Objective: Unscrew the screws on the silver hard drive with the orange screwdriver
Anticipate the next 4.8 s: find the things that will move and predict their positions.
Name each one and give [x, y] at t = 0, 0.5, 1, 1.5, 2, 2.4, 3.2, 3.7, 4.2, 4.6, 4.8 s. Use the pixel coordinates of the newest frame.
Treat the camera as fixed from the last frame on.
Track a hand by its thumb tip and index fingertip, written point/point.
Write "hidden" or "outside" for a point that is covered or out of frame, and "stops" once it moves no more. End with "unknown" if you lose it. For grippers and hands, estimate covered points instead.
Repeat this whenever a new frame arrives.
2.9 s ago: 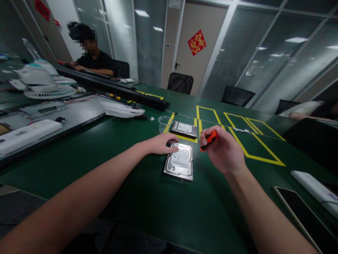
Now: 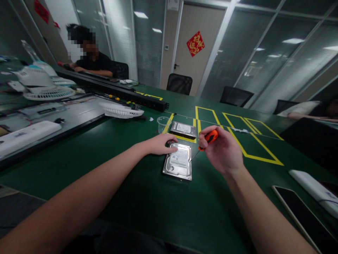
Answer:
right hand: [217, 126]/[206, 133] [213, 129]/[209, 133] [216, 127]/[210, 134] [214, 129]/[212, 135] [214, 131]/[211, 139] [218, 127]/[211, 135] [215, 131]/[207, 135] [212, 130]/[212, 137] [214, 128]/[208, 136] [214, 128]/[210, 134] [218, 124]/[206, 133]

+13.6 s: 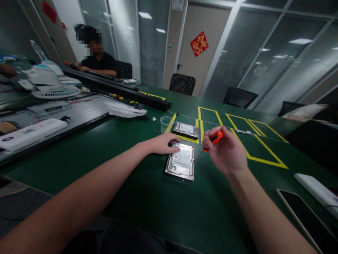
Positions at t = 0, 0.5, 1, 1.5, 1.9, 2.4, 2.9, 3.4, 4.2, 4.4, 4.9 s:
right hand: [222, 125]/[214, 134] [219, 127]/[213, 133] [217, 128]/[214, 135] [220, 126]/[213, 134] [216, 129]/[215, 134] [217, 129]/[212, 135] [220, 127]/[211, 132] [215, 130]/[213, 135] [221, 126]/[210, 133] [217, 128]/[209, 135] [218, 127]/[211, 133]

